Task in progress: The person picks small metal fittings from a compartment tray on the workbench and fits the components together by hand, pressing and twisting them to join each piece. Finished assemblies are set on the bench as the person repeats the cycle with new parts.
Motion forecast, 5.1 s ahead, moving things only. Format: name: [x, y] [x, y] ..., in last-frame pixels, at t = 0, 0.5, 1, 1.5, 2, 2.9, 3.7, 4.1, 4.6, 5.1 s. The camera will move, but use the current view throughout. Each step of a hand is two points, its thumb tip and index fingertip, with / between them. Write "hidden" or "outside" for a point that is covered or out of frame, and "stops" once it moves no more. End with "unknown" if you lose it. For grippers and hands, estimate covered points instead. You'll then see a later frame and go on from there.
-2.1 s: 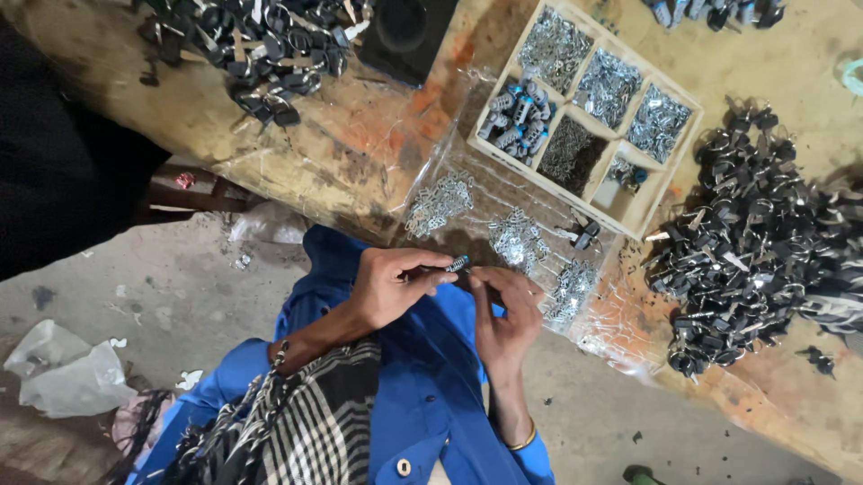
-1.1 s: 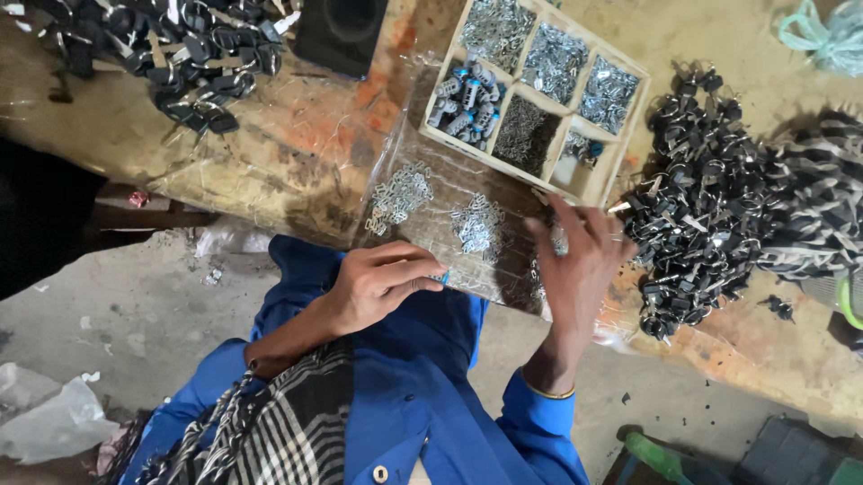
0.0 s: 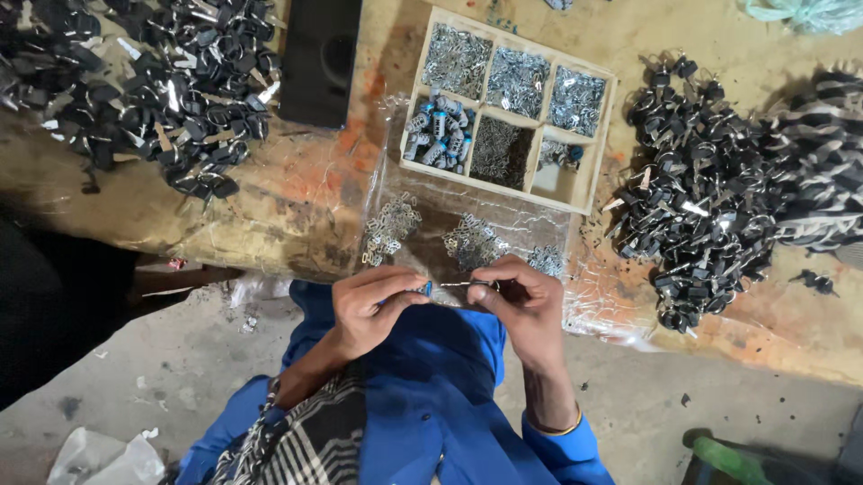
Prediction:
metal lock cylinder with blue end: [422, 288] [443, 306] hidden hidden hidden hidden hidden hidden hidden hidden
black-headed keys on a ring: [481, 284] [494, 308] hidden hidden hidden hidden hidden hidden hidden hidden
metal lock cylinder with blue end: hidden hidden hidden hidden hidden hidden [507, 95] [503, 71] stops
black-headed keys on a ring: hidden hidden hidden hidden [710, 259] [551, 204] [536, 188] stops
left hand: [421, 293]/[419, 278] [439, 314]/[433, 294] [443, 323]/[440, 297] [451, 185]/[452, 166] [463, 72]/[463, 55] [453, 141]/[458, 128] [497, 103]/[504, 80] [495, 77]/[496, 60] [495, 86]/[494, 70] [493, 88]/[490, 73]
right hand: [472, 293]/[475, 279] [462, 319]/[463, 307] [653, 221]/[679, 194] [651, 233]/[663, 226] [687, 241]/[694, 243] [535, 201]/[546, 194] [517, 116]/[524, 100] [516, 87]/[522, 78] [515, 77]/[516, 65] [520, 79]/[528, 64]

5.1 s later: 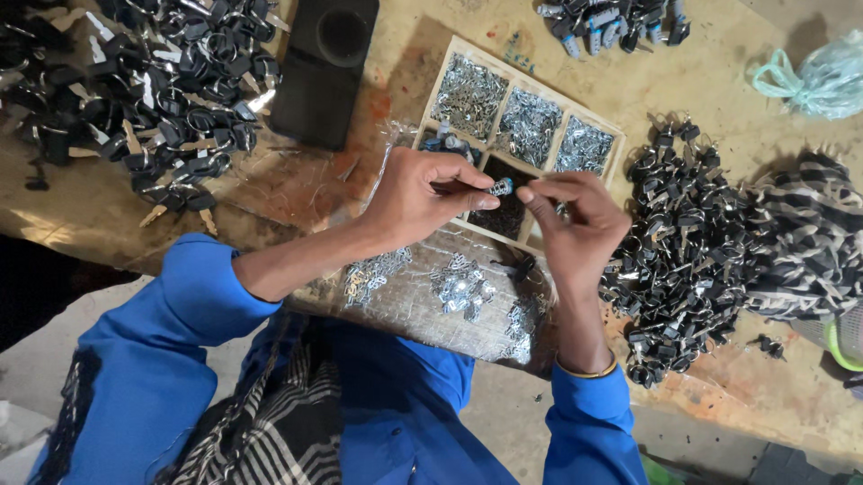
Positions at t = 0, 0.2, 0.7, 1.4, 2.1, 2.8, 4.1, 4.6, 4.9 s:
right hand: [521, 191]/[533, 180] [515, 202]/[517, 187] [504, 208]/[505, 190] [527, 188]/[537, 183] [506, 204]/[512, 192] [506, 204]/[505, 191] [512, 195]/[514, 187] stops

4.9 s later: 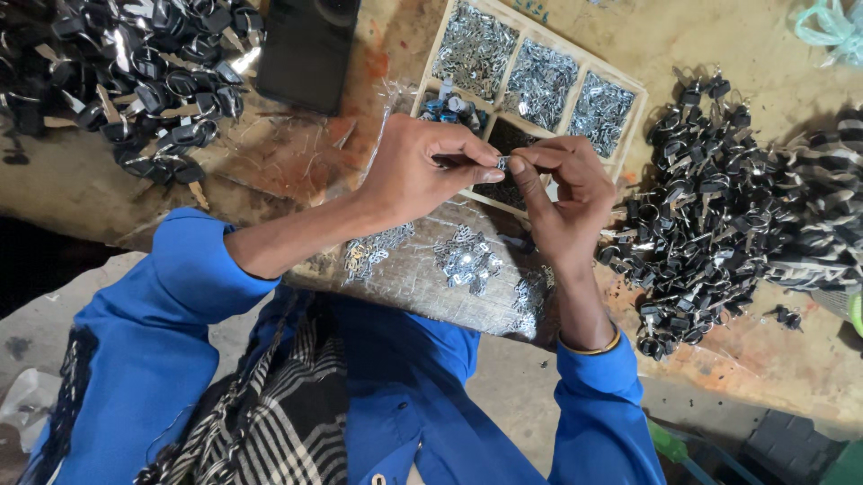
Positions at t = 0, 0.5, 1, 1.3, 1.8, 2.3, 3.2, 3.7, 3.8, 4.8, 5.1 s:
metal lock cylinder with blue end: [502, 164] [503, 171] [507, 170] [504, 168] [504, 170] [486, 208] [396, 347] [417, 353] [418, 353] [429, 362] [428, 364]
left hand: [494, 173]/[493, 159] [494, 179]/[494, 168] [497, 179]/[494, 167] [495, 178]/[493, 166] [494, 176]/[494, 165] [478, 214]/[482, 194] [388, 362]/[386, 343] [407, 365]/[411, 344] [408, 366]/[412, 345] [417, 376]/[423, 362] [418, 376]/[420, 361]
right hand: [513, 163]/[519, 153] [517, 180]/[512, 161] [525, 169]/[525, 158] [524, 171]/[525, 157] [608, 173]/[617, 115] [518, 296]/[527, 274] [446, 370]/[471, 350] [441, 371]/[446, 366] [437, 368]/[447, 358] [437, 373]/[454, 367] [480, 366]/[492, 353]

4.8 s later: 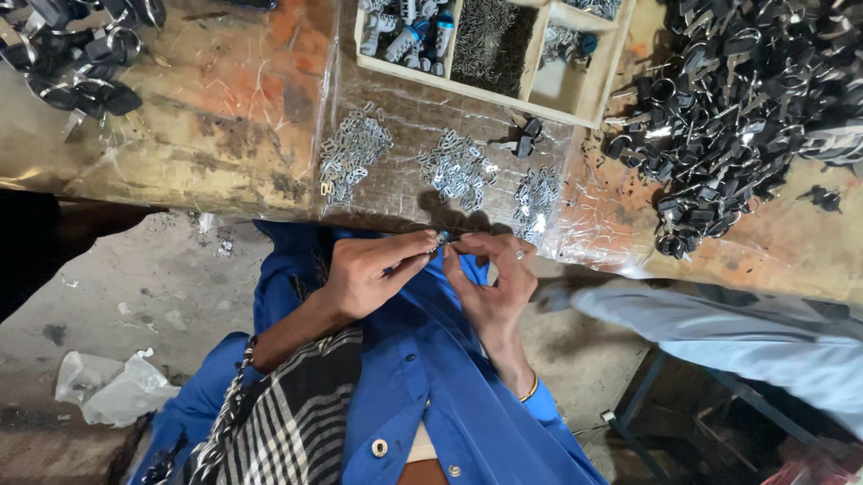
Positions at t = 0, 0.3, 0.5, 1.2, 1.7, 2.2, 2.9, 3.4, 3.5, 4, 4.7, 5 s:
left hand: [426, 256]/[431, 238] [427, 254]/[428, 237] [426, 251]/[425, 230] [423, 248]/[423, 226] [424, 247]/[424, 226] [419, 253]/[421, 232] [423, 258]/[421, 240] [421, 255]/[418, 234] [420, 256]/[418, 235] [418, 262]/[419, 247] [414, 254]/[413, 233] [415, 254]/[412, 233]
right hand: [448, 251]/[466, 238] [495, 239]/[507, 220] [486, 253]/[507, 229] [498, 252]/[502, 241] [473, 240]/[476, 235] [438, 251]/[459, 241] [476, 254]/[506, 231] [455, 258]/[459, 251] [446, 253]/[454, 246] [435, 262]/[438, 246] [465, 241]/[468, 234] [456, 242]/[459, 237]

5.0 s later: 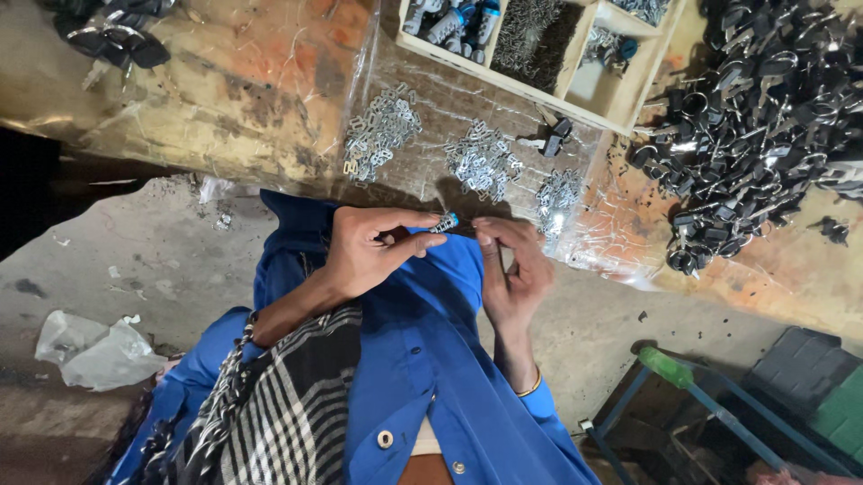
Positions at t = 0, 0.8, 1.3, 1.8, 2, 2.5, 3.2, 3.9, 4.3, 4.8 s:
right hand: [479, 231]/[483, 226] [444, 241]/[461, 234] [438, 213]/[432, 191] [439, 206]/[433, 186] [464, 206]/[461, 192] [440, 269]/[443, 254] [472, 239]/[480, 218] [459, 230]/[464, 223] [449, 232]/[469, 222] [471, 234]/[487, 212]

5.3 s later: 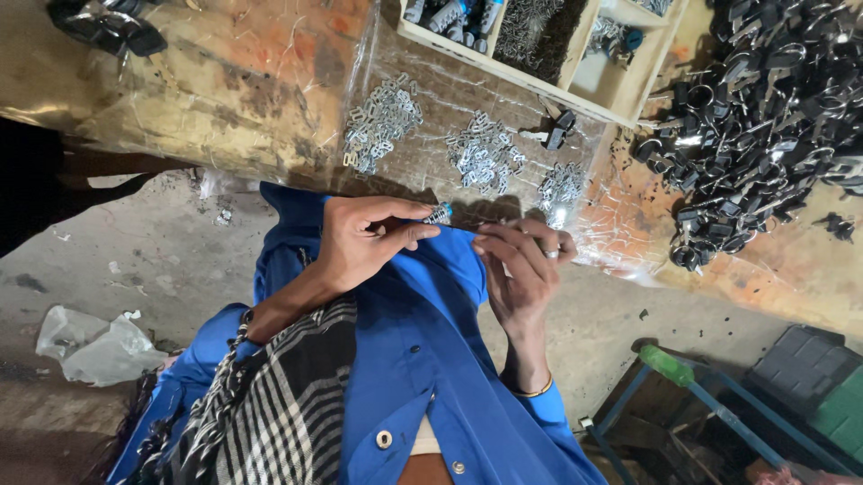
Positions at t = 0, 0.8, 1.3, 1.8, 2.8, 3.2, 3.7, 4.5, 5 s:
metal lock cylinder with blue end: [437, 213] [438, 215] [385, 194] [342, 173] [389, 186] [405, 201] [417, 218] [445, 220] [428, 229]
black-headed keys on a ring: [558, 129] [558, 129] [558, 129] [558, 129] [558, 129] [558, 129] [565, 127] [474, 222] [489, 227]
left hand: [434, 226]/[431, 206] [424, 227]/[428, 206] [381, 205]/[378, 185] [345, 183]/[335, 154] [381, 209]/[374, 185] [388, 222]/[385, 205] [415, 226]/[420, 202] [436, 226]/[439, 198] [419, 231]/[373, 216]
right hand: [473, 241]/[481, 238] [447, 230]/[469, 207] [415, 208]/[415, 184] [374, 212]/[384, 156] [402, 206]/[408, 185] [403, 219]/[419, 188] [547, 144]/[566, 124] [462, 232]/[467, 221] [475, 243]/[484, 225]

